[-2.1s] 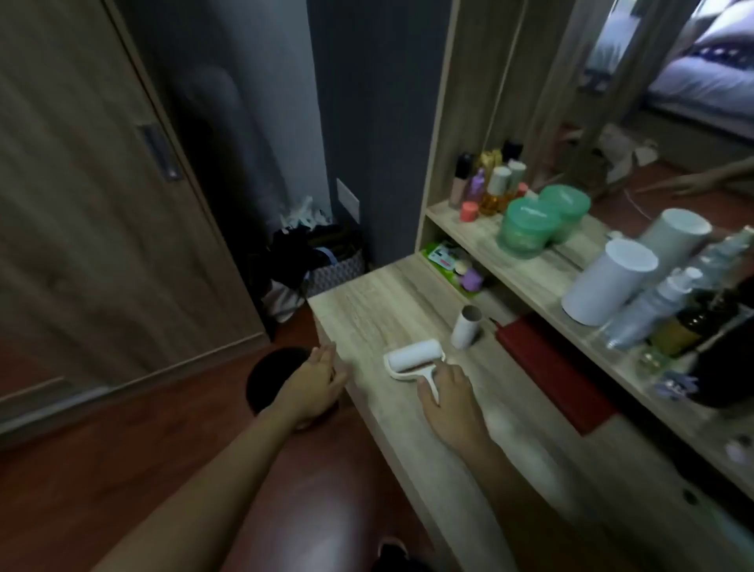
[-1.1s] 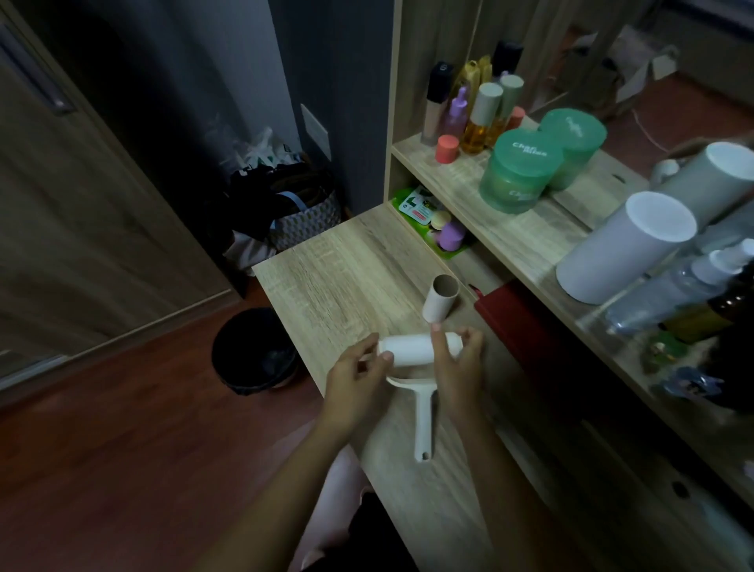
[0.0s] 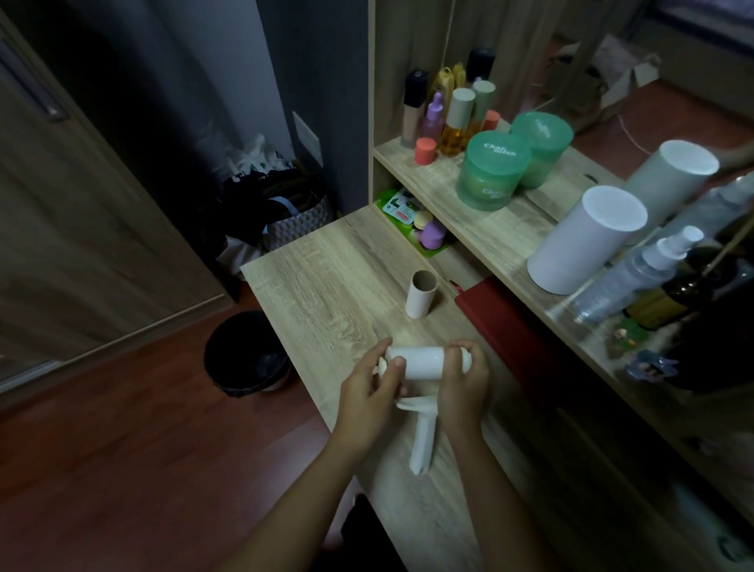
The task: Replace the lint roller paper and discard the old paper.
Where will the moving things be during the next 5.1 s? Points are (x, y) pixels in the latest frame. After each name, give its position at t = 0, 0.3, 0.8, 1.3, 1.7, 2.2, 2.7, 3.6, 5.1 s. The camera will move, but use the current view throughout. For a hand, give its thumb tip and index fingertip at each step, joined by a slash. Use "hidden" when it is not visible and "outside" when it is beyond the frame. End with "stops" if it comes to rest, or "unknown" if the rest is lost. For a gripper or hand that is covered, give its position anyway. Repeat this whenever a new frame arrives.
white lint roller handle: (428, 409) (418, 413) (416, 409) (427, 404) (433, 419) (432, 433) stops
white lint paper roll: (424, 362) (420, 360) (404, 360) (397, 352) (369, 350) (375, 354) (373, 354) (417, 357) (233, 324)
left hand: (399, 358)/(389, 334) (394, 349)/(389, 329) (387, 353)/(367, 334) (374, 351)/(376, 344) (349, 351)/(355, 349) (354, 353)/(360, 349) (351, 351)/(347, 340) (384, 348)/(385, 334) (153, 309)/(143, 299)
right hand: (449, 345)/(444, 343) (444, 347)/(441, 346) (440, 350)/(435, 342) (444, 352)/(434, 331) (450, 368)/(442, 355) (454, 379)/(456, 362) (425, 344)/(425, 334) (432, 339)/(430, 339) (201, 308)/(207, 310)

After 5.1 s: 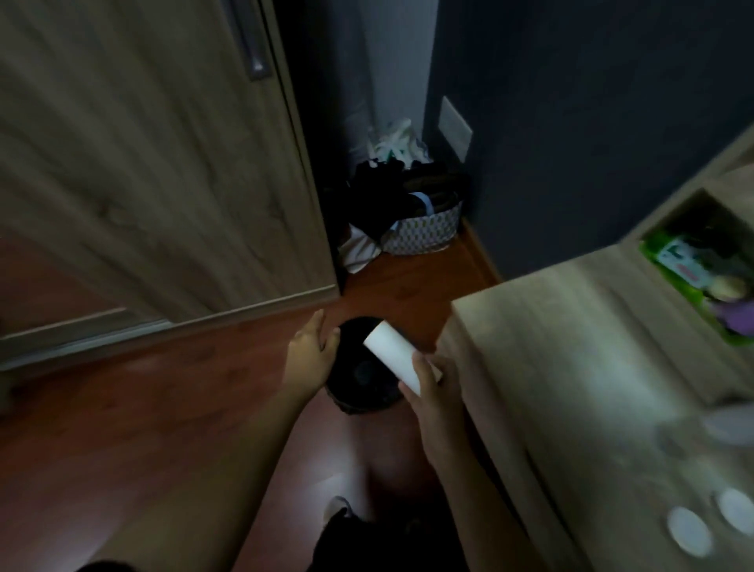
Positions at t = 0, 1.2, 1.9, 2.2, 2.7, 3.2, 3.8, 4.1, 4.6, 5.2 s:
white lint paper roll: (399, 355) (369, 377) stops
white lint paper roll: (730, 425) (730, 425) (730, 425) (730, 425) (730, 425) (742, 409) outside outside outside outside
round white end cap: (736, 511) (736, 511) (736, 511) (736, 511) (736, 511) (736, 511) (736, 511) (736, 511) (736, 511) outside
round white end cap: (689, 531) (689, 531) (689, 531) (689, 531) (689, 531) (695, 532) outside outside outside hidden
left hand: (336, 331)/(320, 311) (318, 347)/(298, 341) (339, 404)/(323, 374) (487, 559)/(461, 493) (736, 556)/(690, 495) (710, 544)/(692, 492) outside outside outside (747, 446)/(692, 406)
right hand: (416, 355)/(420, 357) (374, 336)/(375, 342) (422, 398)/(427, 379) outside/(598, 540) outside (733, 438)/(748, 414) outside outside outside outside/(747, 462)

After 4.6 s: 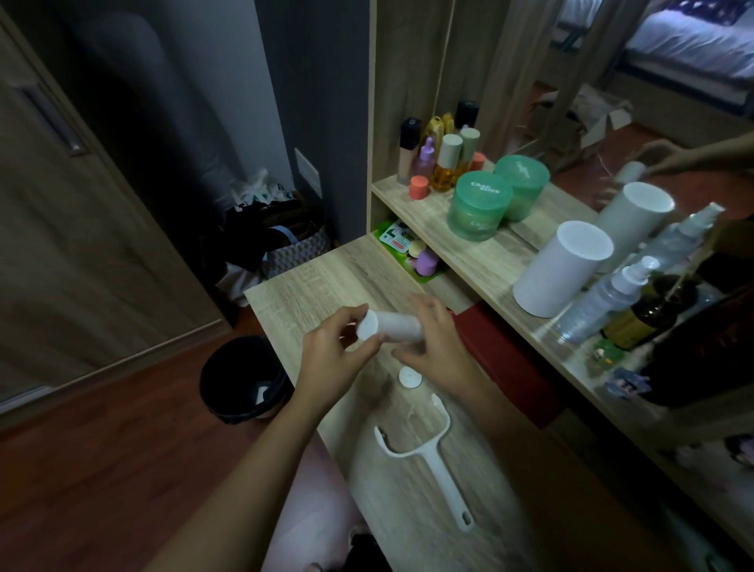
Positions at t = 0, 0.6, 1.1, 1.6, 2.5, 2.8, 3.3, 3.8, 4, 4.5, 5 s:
white lint roller handle: (430, 449) (430, 449) (430, 449) (430, 449) (426, 451) (430, 432) (421, 375) (415, 376) (414, 376) (405, 372) (398, 375)
white lint paper roll: (395, 327) (329, 305) (339, 324) (344, 326) (353, 338) (356, 343) (360, 346) (365, 355) (364, 356) (359, 350) (348, 350)
round white end cap: (410, 377) (397, 354) (379, 325) (382, 327) (370, 332) (371, 338) (373, 382) hidden hidden hidden hidden
left hand: (381, 333)/(368, 309) (292, 308)/(292, 300) (302, 319)/(312, 317) (309, 322)/(319, 319) (339, 337)/(343, 343) (343, 340)/(347, 345) (348, 318)/(348, 315) (358, 327)/(364, 315) (357, 328)/(363, 315) (379, 357)/(359, 309) (369, 369)/(350, 310)
right hand: (396, 350)/(407, 296) (387, 357)/(389, 340) (375, 337)/(378, 305) (376, 335)/(380, 303) (423, 420)/(457, 406) (431, 415)/(435, 427) (415, 334)/(425, 371) (407, 342)/(417, 372) (405, 343)/(415, 373) (400, 342)/(408, 375) (397, 343)/(401, 369)

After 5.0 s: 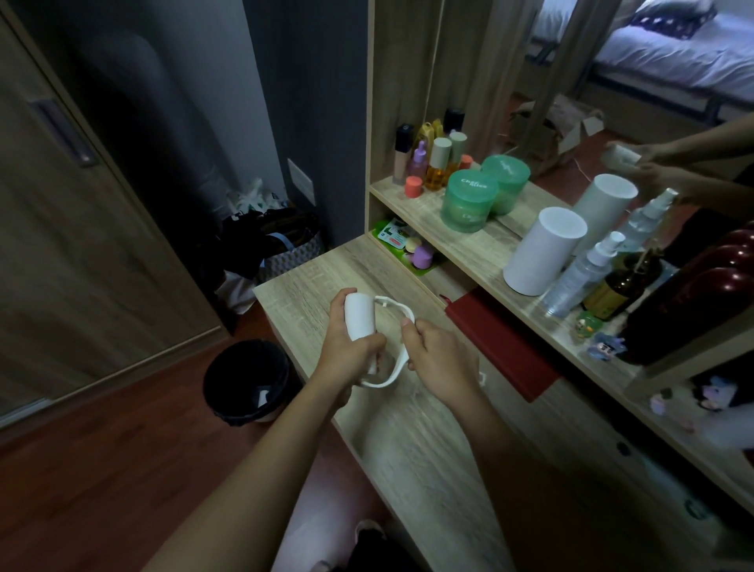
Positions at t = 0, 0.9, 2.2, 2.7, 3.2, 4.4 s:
white lint paper roll: (360, 327) (369, 316) (362, 306) (367, 310) (380, 316) (378, 316)
left hand: (381, 343)/(362, 290) (383, 341)/(367, 274) (375, 334)/(350, 275) (375, 341)/(354, 281) (381, 343)/(371, 288) (381, 337)/(365, 284)
right hand: (405, 317)/(408, 343) (395, 309)/(402, 334) (400, 349)/(415, 360) (403, 354)/(415, 357) (407, 357)/(416, 366) (408, 360)/(415, 367)

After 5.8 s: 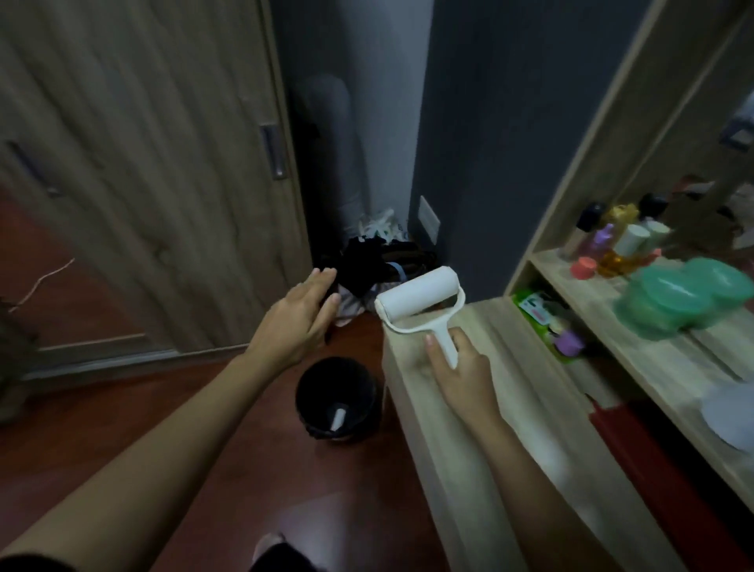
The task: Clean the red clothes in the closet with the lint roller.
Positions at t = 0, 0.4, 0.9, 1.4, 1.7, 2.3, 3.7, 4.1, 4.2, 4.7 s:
white lint roller handle: (438, 328) (298, 250) (306, 183) (310, 146) (284, 136) (158, 119) (188, 81) (115, 62) (70, 40) (2, 91)
white lint paper roll: (418, 294) (284, 224) (299, 163) (304, 128) (277, 117) (146, 98) (178, 58) (94, 39) (40, 14) outside
wooden sliding closet door: (165, 183) (165, 183) (165, 183) (191, 128) (162, 123) outside outside stops
red polo shirt: hidden hidden hidden hidden hidden (91, 39) (74, 21) (48, 48) (48, 51) (35, 29)
left hand: (337, 298)/(333, 269) (209, 246)/(214, 228) (249, 182)/(251, 181) (262, 177)/(259, 174) (235, 178)/(235, 174) (93, 173)/(98, 176) (81, 60)/(85, 70) outside outside outside
right hand: (428, 336)/(434, 356) (288, 256)/(290, 268) (298, 184)/(298, 192) (302, 150)/(302, 152) (275, 143)/(271, 146) (151, 125)/(150, 136) (184, 90)/(183, 88) (111, 73)/(105, 71) (73, 50)/(64, 48) (0, 93)/outside

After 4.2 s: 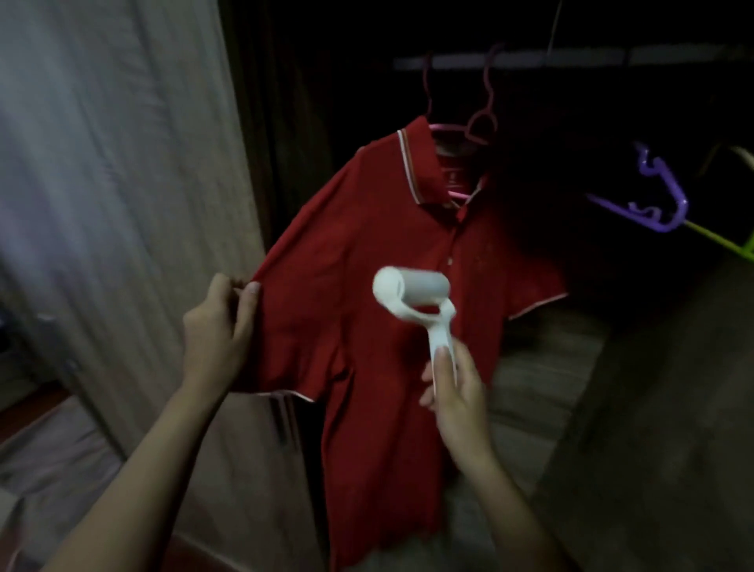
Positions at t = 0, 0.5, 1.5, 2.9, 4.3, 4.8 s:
white lint roller handle: (438, 328) (311, 388) (364, 353) (366, 451) (417, 317) (469, 242)
white lint paper roll: (413, 287) (285, 354) (347, 326) (347, 436) (400, 295) (452, 223)
red polo shirt: (395, 330) (394, 301) (357, 283) (368, 274) (360, 275) (361, 276)
left hand: (250, 286)/(242, 297) (248, 269)/(248, 284) (245, 268)/(243, 283) (245, 269)/(242, 280) (245, 268)/(247, 280) (246, 265)/(247, 277)
right hand: (436, 345)/(423, 338) (309, 403)/(306, 375) (364, 373)/(365, 369) (367, 438)/(361, 436) (422, 334)/(411, 341) (477, 254)/(471, 261)

